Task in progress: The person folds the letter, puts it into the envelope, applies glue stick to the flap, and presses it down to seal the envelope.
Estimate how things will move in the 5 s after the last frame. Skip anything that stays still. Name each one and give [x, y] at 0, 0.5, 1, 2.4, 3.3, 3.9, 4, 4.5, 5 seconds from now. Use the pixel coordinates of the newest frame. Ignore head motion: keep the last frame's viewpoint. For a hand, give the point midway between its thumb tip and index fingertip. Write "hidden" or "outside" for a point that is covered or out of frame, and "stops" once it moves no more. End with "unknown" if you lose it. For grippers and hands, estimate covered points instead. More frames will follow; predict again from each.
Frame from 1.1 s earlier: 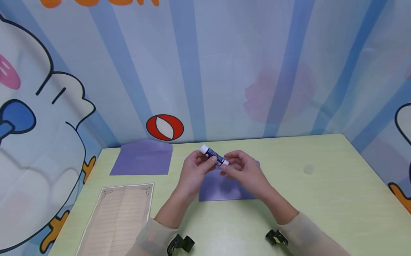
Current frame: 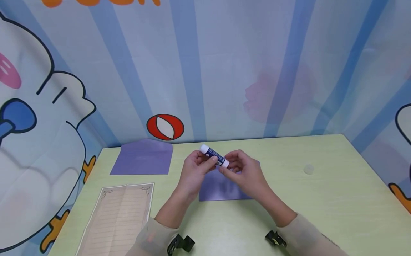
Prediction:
blue and white glue stick: [215, 156] [215, 155] [224, 150] [244, 168] [225, 170] [228, 170] [231, 169] [243, 168] [224, 170]
left hand: [213, 153] [214, 154] [216, 152] [213, 180] stops
right hand: [220, 161] [222, 161] [228, 151] [241, 162] [220, 165] [221, 165] [225, 164] [235, 163] [218, 165]

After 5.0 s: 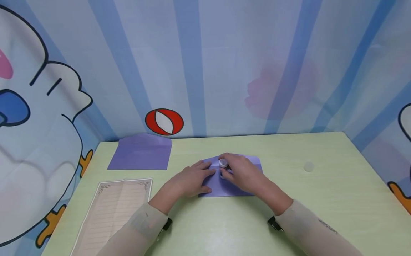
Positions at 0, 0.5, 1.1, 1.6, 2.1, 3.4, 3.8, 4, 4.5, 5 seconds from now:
blue and white glue stick: [224, 167] [229, 166] [246, 162] [248, 151] [237, 143] [217, 143] stops
left hand: [212, 176] [212, 177] [212, 177] [212, 172] [220, 150] [215, 139] stops
right hand: [218, 162] [224, 161] [240, 154] [247, 145] [241, 140] [226, 147] [224, 149] stops

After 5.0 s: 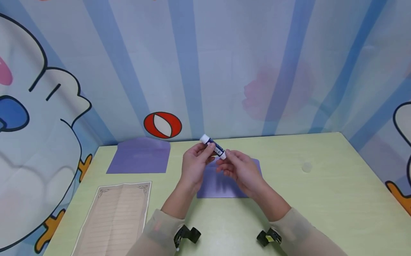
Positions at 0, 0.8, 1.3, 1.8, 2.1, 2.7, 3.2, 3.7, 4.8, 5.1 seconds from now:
blue and white glue stick: [214, 146] [213, 147] [213, 146] [214, 146] [213, 146] [214, 146] [214, 147] [212, 146] [194, 153] [196, 158]
left hand: [213, 142] [213, 142] [212, 142] [212, 142] [212, 142] [212, 142] [212, 143] [210, 141] [201, 150] [201, 155]
right hand: [222, 151] [221, 151] [221, 150] [222, 151] [222, 150] [221, 151] [223, 151] [223, 150] [287, 158] [292, 161]

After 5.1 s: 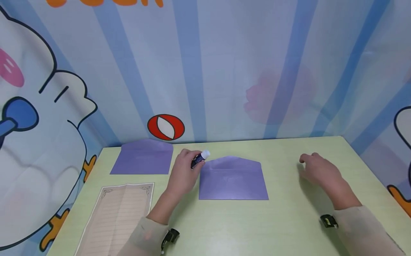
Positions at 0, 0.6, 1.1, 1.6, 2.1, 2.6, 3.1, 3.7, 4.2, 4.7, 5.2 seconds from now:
blue and white glue stick: [198, 159] [200, 159] [205, 158] [209, 159] [211, 161] [212, 161] [213, 163] stops
translucent glue stick cap: hidden [297, 159] [255, 150] [235, 153] [230, 157] [228, 158] [226, 160] stops
left hand: [203, 156] [204, 157] [208, 157] [211, 158] [213, 160] [214, 161] stops
right hand: [294, 164] [285, 156] [249, 148] [231, 152] [227, 155] [226, 157] [224, 158] stops

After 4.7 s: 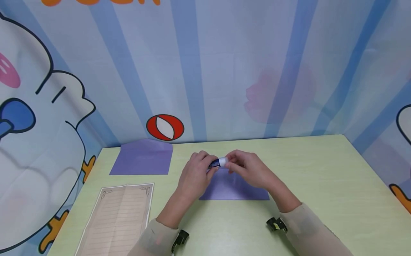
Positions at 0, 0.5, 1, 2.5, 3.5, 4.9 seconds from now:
blue and white glue stick: [215, 164] [214, 163] [215, 164] [221, 159] [288, 151] [301, 158]
translucent glue stick cap: [224, 161] [225, 162] [224, 162] [214, 152] [279, 145] [293, 155]
left hand: [216, 163] [216, 163] [218, 162] [217, 158] [209, 162] [205, 170]
right hand: [223, 161] [223, 160] [223, 159] [218, 161] [279, 152] [294, 157]

